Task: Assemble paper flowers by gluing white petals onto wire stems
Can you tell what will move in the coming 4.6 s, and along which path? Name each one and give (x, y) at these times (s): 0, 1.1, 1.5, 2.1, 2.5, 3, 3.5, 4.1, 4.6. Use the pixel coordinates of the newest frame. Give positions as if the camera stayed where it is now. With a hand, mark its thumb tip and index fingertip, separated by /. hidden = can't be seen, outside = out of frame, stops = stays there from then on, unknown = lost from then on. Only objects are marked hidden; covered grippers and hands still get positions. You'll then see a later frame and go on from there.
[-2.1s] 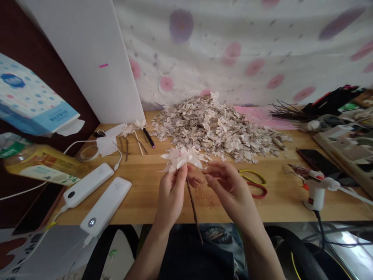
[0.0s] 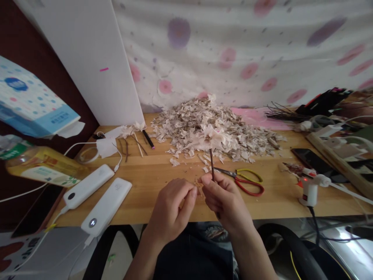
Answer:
white paper flower with pink center and brown stem: (210, 141) (215, 139) (225, 135) (226, 159) (235, 151) (229, 149) (218, 144) (215, 145) (224, 142)
left hand: (193, 189)/(196, 201) (122, 178)/(129, 201) (135, 180)/(128, 184) (200, 194)/(199, 206) (207, 194)/(207, 201) (201, 184)/(204, 179) (155, 160)/(161, 185) (185, 163)/(175, 155) (183, 162)/(178, 156)
right hand: (203, 177)/(203, 185) (213, 165)/(208, 170) (218, 166)/(213, 167) (194, 189)/(198, 193) (204, 179)/(202, 184) (206, 182)/(205, 192) (208, 177)/(200, 179) (187, 177)/(190, 171) (202, 162)/(201, 173)

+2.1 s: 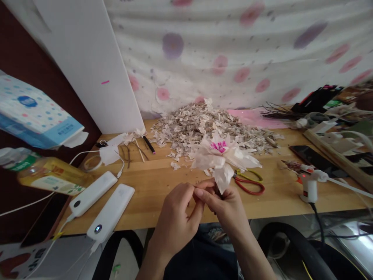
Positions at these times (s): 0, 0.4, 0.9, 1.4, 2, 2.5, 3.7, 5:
white paper flower with pink center and brown stem: (221, 159) (230, 152) (224, 150) (214, 146) (211, 147) (220, 143) (211, 144) (218, 142)
left hand: (199, 194)/(200, 205) (207, 194)/(207, 201) (200, 185)/(203, 180) (156, 164)/(163, 187) (184, 165)/(174, 158) (183, 164)/(177, 159) (192, 175)/(193, 158) (165, 165)/(162, 172)
right hand: (193, 189)/(198, 194) (202, 179)/(202, 184) (204, 181)/(204, 192) (205, 177)/(199, 180) (187, 179)/(189, 173) (200, 164)/(201, 175) (198, 161)/(203, 179) (197, 172)/(197, 165)

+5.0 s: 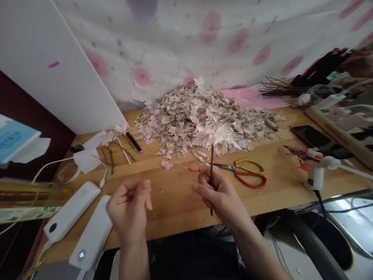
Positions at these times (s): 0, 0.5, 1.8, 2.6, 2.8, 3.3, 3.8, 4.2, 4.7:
white paper flower with pink center and brown stem: (214, 138) (218, 138) (232, 142) (256, 136) (260, 134) (263, 144) (265, 147) (270, 147) (271, 144)
left hand: (148, 177)/(144, 188) (163, 177)/(159, 175) (179, 181)/(176, 193) (219, 197)/(222, 196) (223, 200)/(229, 189) (225, 199)/(229, 195) (222, 207)/(229, 208) (187, 198)/(194, 199) (232, 205)/(237, 202)
right hand: (190, 182)/(189, 170) (212, 167)/(199, 168) (230, 168)/(220, 177) (247, 169)/(272, 199) (254, 168)/(274, 200) (265, 177)/(271, 213) (258, 188)/(272, 226) (261, 185)/(275, 224) (269, 186)/(274, 220)

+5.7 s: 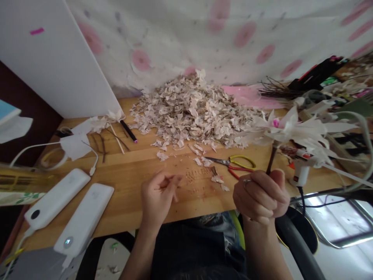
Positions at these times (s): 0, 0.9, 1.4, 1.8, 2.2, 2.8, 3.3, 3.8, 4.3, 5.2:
white paper flower with pink center and brown stem: (281, 134) (286, 141) (291, 167) (295, 167) (276, 164) (258, 148) (256, 144) (250, 143) (240, 141) (227, 140)
left hand: (180, 173)/(180, 178) (228, 189)/(216, 166) (246, 217)/(228, 224) (245, 223)/(225, 226) (233, 212)/(224, 216) (217, 194)/(216, 183) (182, 172)/(188, 194) (207, 183)/(210, 181) (205, 180)/(205, 184) (200, 185)/(200, 190)
right hand: (274, 167)/(280, 200) (278, 179)/(282, 209) (235, 219)/(235, 211) (238, 224)/(237, 212) (232, 212)/(229, 211) (224, 184)/(216, 194) (219, 179)/(210, 182) (216, 178)/(209, 183) (215, 179)/(211, 192) (207, 182)/(207, 197)

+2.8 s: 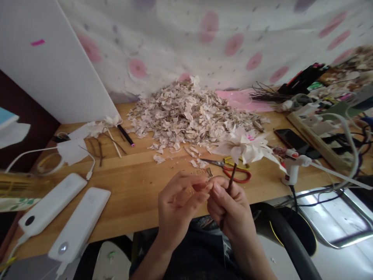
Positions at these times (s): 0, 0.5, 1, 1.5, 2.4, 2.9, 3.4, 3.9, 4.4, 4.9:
white paper flower with pink center and brown stem: (244, 148) (242, 144) (236, 143) (227, 142) (216, 141) (208, 142) (205, 142) (201, 142) (199, 142) (223, 143)
left hand: (207, 192)/(206, 181) (175, 172)/(182, 193) (199, 182)/(201, 180) (197, 179)/(197, 183) (192, 185)/(191, 189) (189, 183)/(191, 188) (188, 186)/(187, 191) (190, 186)/(191, 192) stops
right hand: (214, 182)/(208, 192) (210, 178)/(202, 181) (207, 177)/(200, 182) (205, 178)/(202, 190) (198, 181)/(198, 195) (194, 181)/(197, 198) (194, 183)/(196, 199) (197, 185)/(200, 197) (198, 183)/(207, 199) (193, 184)/(195, 198)

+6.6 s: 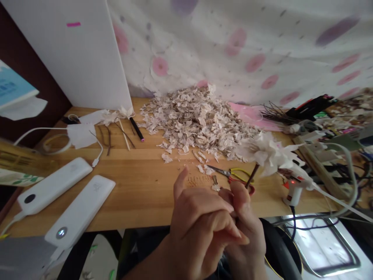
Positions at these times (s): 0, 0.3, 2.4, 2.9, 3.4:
white paper flower with pink center and brown stem: (266, 154) (255, 151) hidden hidden (213, 170)
left hand: (233, 221)/(235, 229) (221, 209)/(213, 230) unknown

